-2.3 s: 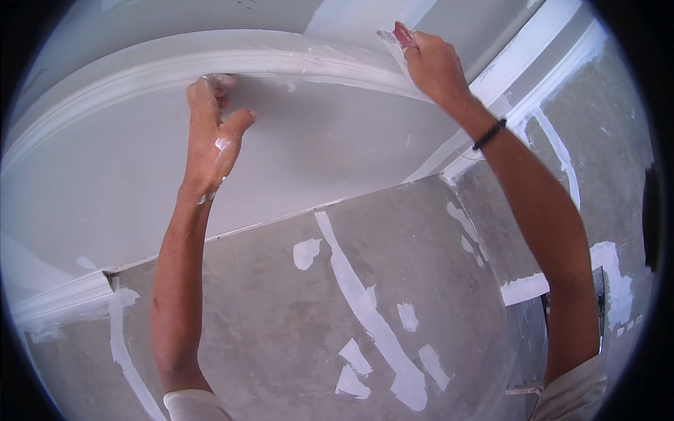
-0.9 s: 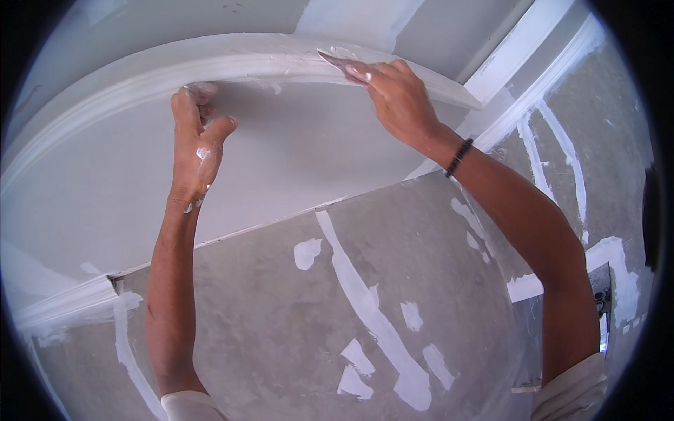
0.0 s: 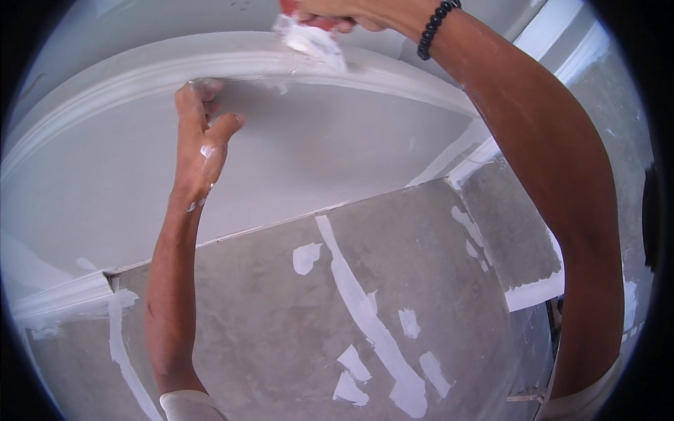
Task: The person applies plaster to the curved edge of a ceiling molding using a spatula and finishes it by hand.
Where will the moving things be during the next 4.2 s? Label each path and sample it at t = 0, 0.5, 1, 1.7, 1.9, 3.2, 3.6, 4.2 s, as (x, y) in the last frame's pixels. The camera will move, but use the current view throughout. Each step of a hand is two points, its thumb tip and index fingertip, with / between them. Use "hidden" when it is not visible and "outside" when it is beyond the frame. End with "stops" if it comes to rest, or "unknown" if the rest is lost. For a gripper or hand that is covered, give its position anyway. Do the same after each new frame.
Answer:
red-handled plaster spatula: (314, 35) (386, 29) (373, 51) (410, 50) (386, 43) (407, 45) (274, 32) (544, 147)
left hand: (238, 116)/(220, 89) (231, 116)/(215, 91) (236, 114)/(219, 88) (237, 112)/(218, 83) (239, 113)/(219, 82) (241, 108)/(223, 79) (235, 113)/(219, 85) (271, 321)/(260, 302)
right hand: outside/(314, 17) (382, 4)/(394, 19) (387, 62)/(385, 58) (406, 40)/(411, 46) (382, 25)/(402, 41) (399, 35)/(404, 38) outside/(248, 7) (556, 131)/(550, 131)

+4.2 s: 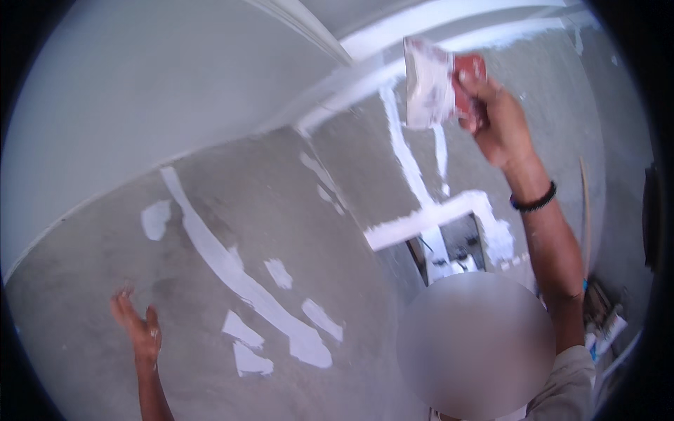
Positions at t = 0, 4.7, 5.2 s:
red-handled plaster spatula: (442, 84) outside outside
right hand: (459, 73)/(450, 73) outside outside

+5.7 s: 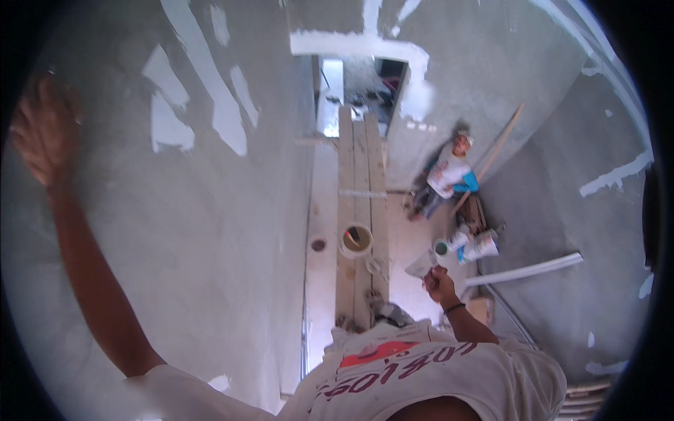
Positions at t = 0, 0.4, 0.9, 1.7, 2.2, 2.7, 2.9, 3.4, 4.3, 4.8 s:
red-handled plaster spatula: (425, 267) (411, 239) (386, 240) (361, 185) (431, 47) hidden hidden hidden hidden hidden
right hand: (434, 270)/(438, 273) (419, 243)/(425, 247) (392, 230)/(397, 233) (367, 187)/(374, 191) (441, 55)/(440, 51) unknown

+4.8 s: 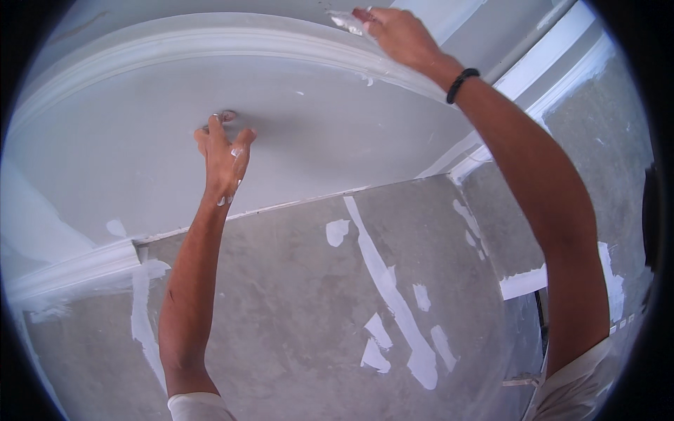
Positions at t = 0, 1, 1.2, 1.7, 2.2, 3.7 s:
red-handled plaster spatula: (354, 21) (337, 23) (296, 17) (344, 37) (409, 40) (336, 35)
left hand: (250, 134)/(230, 122) (249, 134)/(229, 120) (251, 129)/(232, 116) (230, 110)/(209, 102) (225, 112)/(206, 106) (212, 110)/(191, 101)
right hand: (366, 20)/(370, 23) (330, 8)/(341, 10) outside (363, 48)/(362, 40) (395, 16)/(413, 36) (360, 41)/(357, 35)

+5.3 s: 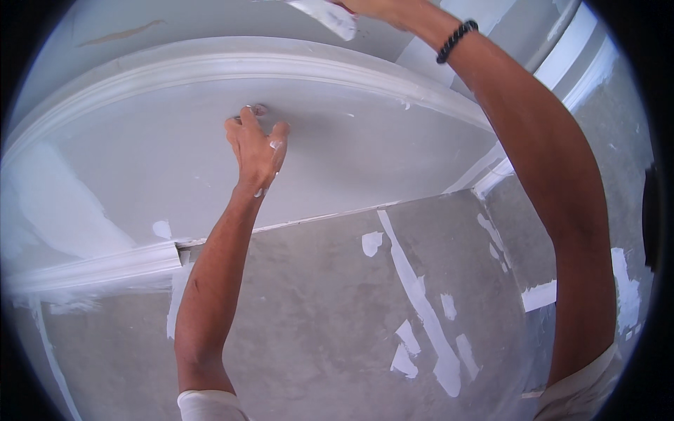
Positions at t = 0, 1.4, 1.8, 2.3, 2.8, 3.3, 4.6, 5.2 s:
red-handled plaster spatula: (330, 14) (318, 22) (368, 38) (416, 66) (377, 48) (373, 31) (353, 45) (446, 55)
right hand: outside/(337, 2) (317, 3)/(329, 9) (381, 55)/(371, 45) (424, 72)/(417, 62) (381, 35)/(396, 42) outside/(370, 14) (344, 26)/(358, 31) (440, 39)/(451, 48)

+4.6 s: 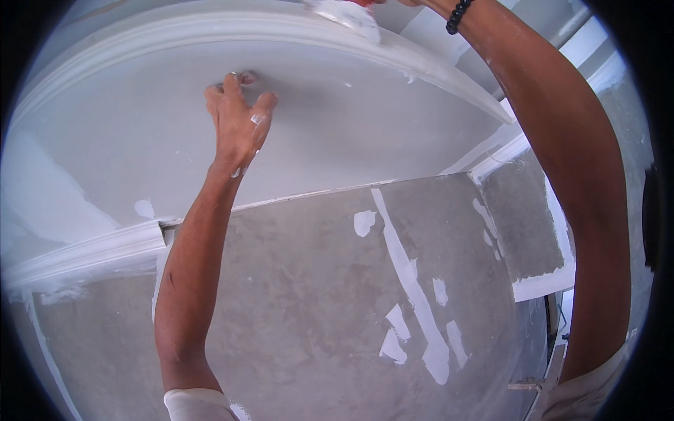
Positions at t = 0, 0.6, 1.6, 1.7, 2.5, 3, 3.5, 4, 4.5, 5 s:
red-handled plaster spatula: (348, 13) (447, 35) outside outside outside outside outside (383, 8) (486, 50) (569, 120)
left hand: (270, 100)/(246, 83) (264, 101)/(243, 86) (284, 103)/(263, 82) (270, 105)/(250, 86) (207, 66)/(192, 52) (205, 65)/(186, 50) (206, 68)/(189, 50) (205, 70)/(188, 50) (218, 62)/(191, 41) (234, 255)/(225, 238)
right hand: outside (442, 18)/(453, 28) outside outside outside outside outside outside/(397, 6) outside (594, 107)/(587, 103)

